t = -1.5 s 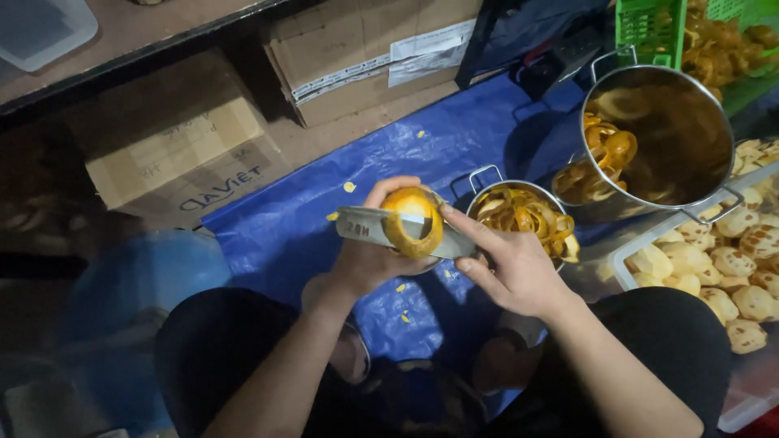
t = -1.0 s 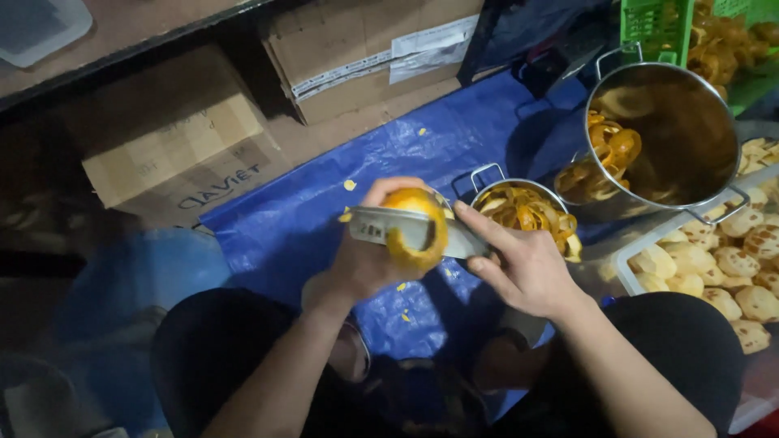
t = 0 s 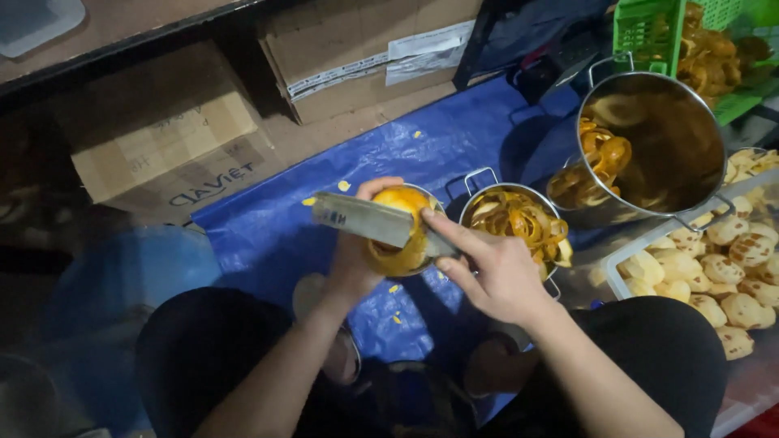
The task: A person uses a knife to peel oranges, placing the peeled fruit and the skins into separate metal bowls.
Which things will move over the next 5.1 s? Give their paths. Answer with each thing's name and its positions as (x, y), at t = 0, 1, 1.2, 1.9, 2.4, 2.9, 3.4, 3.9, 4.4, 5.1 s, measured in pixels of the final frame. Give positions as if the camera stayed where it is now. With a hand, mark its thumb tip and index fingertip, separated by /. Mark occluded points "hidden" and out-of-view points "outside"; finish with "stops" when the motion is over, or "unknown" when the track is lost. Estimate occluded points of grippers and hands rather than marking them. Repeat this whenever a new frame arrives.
large steel knife: (404, 231) (417, 234) (403, 218) (419, 237) (427, 231) (427, 241) (433, 234) (430, 238) (436, 247) (414, 246)
orange: (399, 219) (405, 233) (400, 215) (409, 244) (398, 217) (410, 243) (422, 239) (409, 232) (401, 242) (398, 252)
left hand: (408, 230)/(391, 174) (418, 267)/(405, 186) (420, 252)/(389, 178) (427, 279)/(428, 200) (433, 256)/(406, 179) (430, 276)/(434, 198) (439, 291)/(429, 196) (435, 261)/(425, 183) (423, 273)/(422, 197) (413, 288)/(422, 208)
right hand: (437, 261)/(423, 209) (460, 259)/(434, 215) (439, 255)/(427, 207) (460, 260)/(435, 211) (460, 263)/(450, 210) (463, 269)/(440, 217) (468, 265)/(448, 213) (470, 266)/(456, 207) (476, 269)/(456, 213) (466, 275)/(438, 220)

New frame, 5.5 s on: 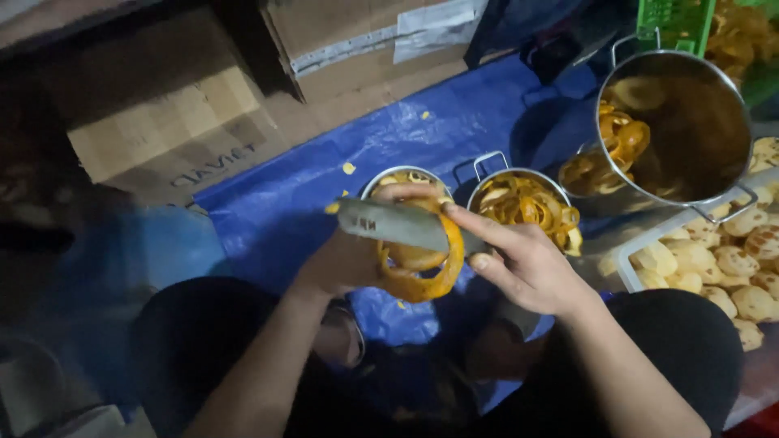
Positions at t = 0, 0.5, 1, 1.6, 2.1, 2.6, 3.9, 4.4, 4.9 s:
large steel knife: (426, 231) (431, 230) (424, 229) (417, 235) (419, 230) (424, 235) (415, 230) (418, 235) (428, 168)
orange: (415, 237) (395, 220) (396, 227) (401, 244) (391, 221) (391, 228) (396, 235) (401, 250) (379, 210)
left hand: (422, 278)/(435, 212) (413, 260)/(401, 170) (420, 262)/(408, 177) (412, 285)/(403, 193) (434, 277)/(425, 186) (423, 276)/(417, 185) (426, 269)/(417, 181) (426, 290)/(429, 218) (419, 224)/(392, 193)
right hand: (474, 259)/(443, 205) (472, 259)/(461, 198) (470, 255)/(453, 194) (460, 261)/(428, 213) (456, 259)/(439, 202) (462, 261)/(439, 202) (459, 261)/(439, 204) (464, 260)/(436, 207) (447, 203)/(448, 161)

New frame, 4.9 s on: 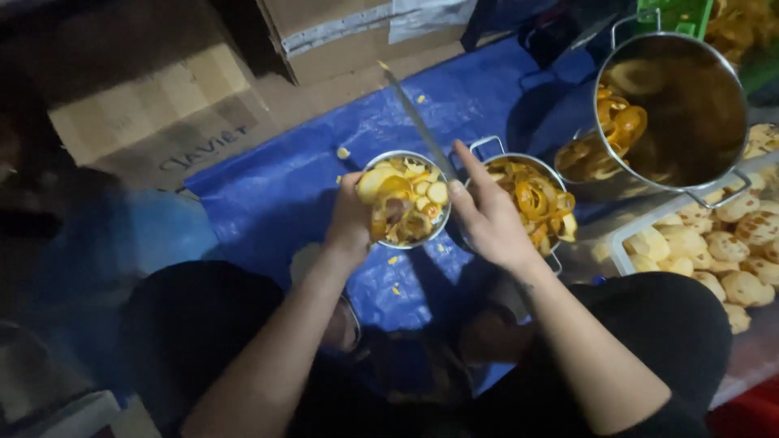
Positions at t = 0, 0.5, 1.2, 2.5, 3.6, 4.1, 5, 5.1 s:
large steel knife: (432, 146) (488, 150) (458, 235) (420, 250) (413, 255) (410, 245) (431, 241) (426, 243)
orange: (381, 190) (396, 162) (410, 205) (416, 215) (400, 218) (402, 219) (400, 214) (400, 213)
left hand: (421, 205)/(394, 173) (433, 184)/(380, 142) (449, 256)/(409, 168) (449, 266)/(398, 173) (444, 245)/(369, 193) (453, 245)/(380, 197) (438, 245)/(374, 181) (443, 245)/(376, 183)
right hand: (451, 182)/(453, 139) (506, 204)/(520, 158) (495, 268)/(483, 204) (455, 286)/(459, 218) (448, 286)/(452, 222) (445, 277)/(451, 213) (471, 276)/(467, 213) (466, 279)/(465, 215)

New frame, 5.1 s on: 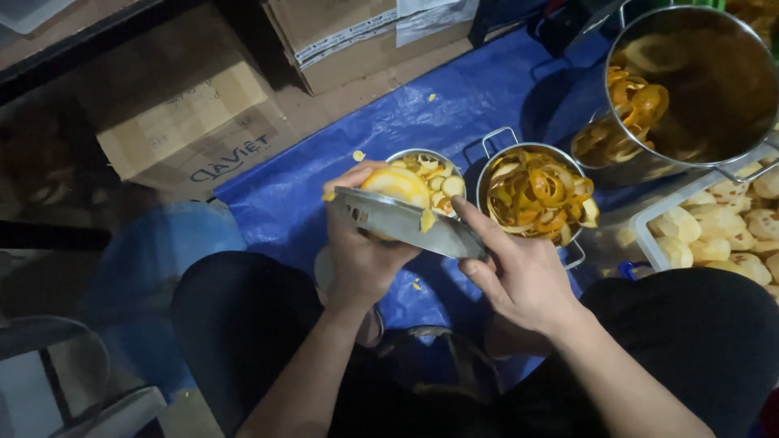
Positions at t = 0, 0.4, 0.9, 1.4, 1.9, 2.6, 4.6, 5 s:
large steel knife: (424, 230) (416, 224) (420, 215) (429, 219) (418, 225) (397, 178) (492, 177) (493, 195)
orange: (393, 201) (397, 202) (403, 208) (407, 210) (404, 220) (404, 221) hidden hidden
left hand: (436, 228)/(368, 173) (444, 224)/(379, 171) (444, 235)/(389, 168) (434, 240)/(404, 168) (437, 259)/(398, 179) (430, 257)/(403, 178) unknown
right hand: (464, 262)/(460, 201) (455, 260)/(454, 198) (461, 253)/(457, 195) (467, 250)/(457, 190) (461, 256)/(444, 195) (436, 213)/(419, 162) (565, 191)/(524, 156) (548, 207)/(512, 167)

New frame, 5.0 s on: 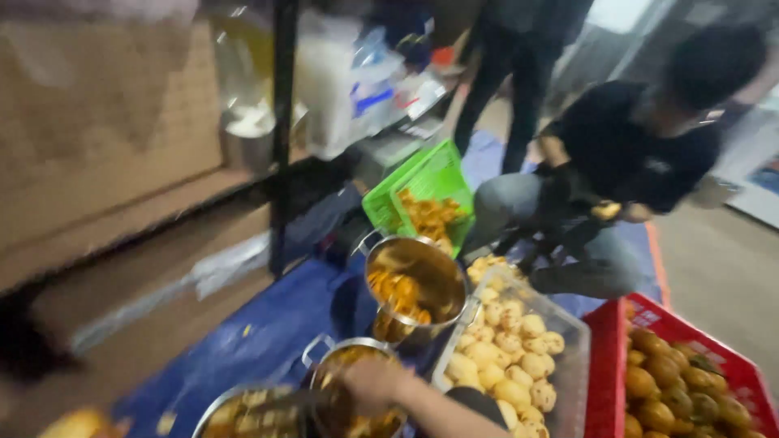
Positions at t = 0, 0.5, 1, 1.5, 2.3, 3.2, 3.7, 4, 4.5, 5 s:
large steel knife: (302, 399) (253, 381) (205, 432) (205, 422) (207, 427) (207, 421) (209, 420) (208, 428) (217, 424) (209, 414)
orange: hidden (178, 415) (182, 400) (176, 397) (194, 424) (179, 412) (193, 426) (176, 411) (197, 421) (200, 404)
right hand: (347, 392)/(312, 367) (308, 399)/(276, 355) outside/(238, 385) outside/(236, 379) (260, 430)/(239, 379) (256, 430)/(240, 376) (256, 425)/(228, 394) (252, 437)/(235, 390) (266, 424)/(243, 383) (259, 420)/(229, 391)

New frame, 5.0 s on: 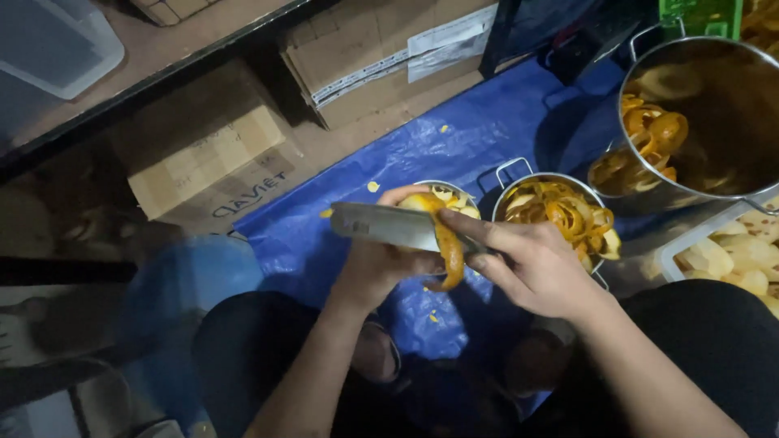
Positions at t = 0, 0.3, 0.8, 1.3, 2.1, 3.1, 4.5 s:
large steel knife: (421, 231) (433, 243) (429, 249) (422, 244) (424, 241) (430, 250) (425, 234)
orange: (417, 220) (400, 222) (420, 246) (404, 222) (418, 244) (411, 247) (418, 235)
left hand: (443, 269)/(426, 198) (425, 269)/(417, 199) (438, 286)/(434, 214) (427, 266)/(420, 197) (451, 290)/(437, 212) (434, 286)/(434, 216) (453, 280)/(432, 205)
right hand: (473, 258)/(444, 216) (477, 264)/(461, 214) (477, 270)/(450, 223) (471, 266)/(451, 218) (474, 269)/(449, 221) (477, 271)/(455, 222) (476, 265)/(450, 218)

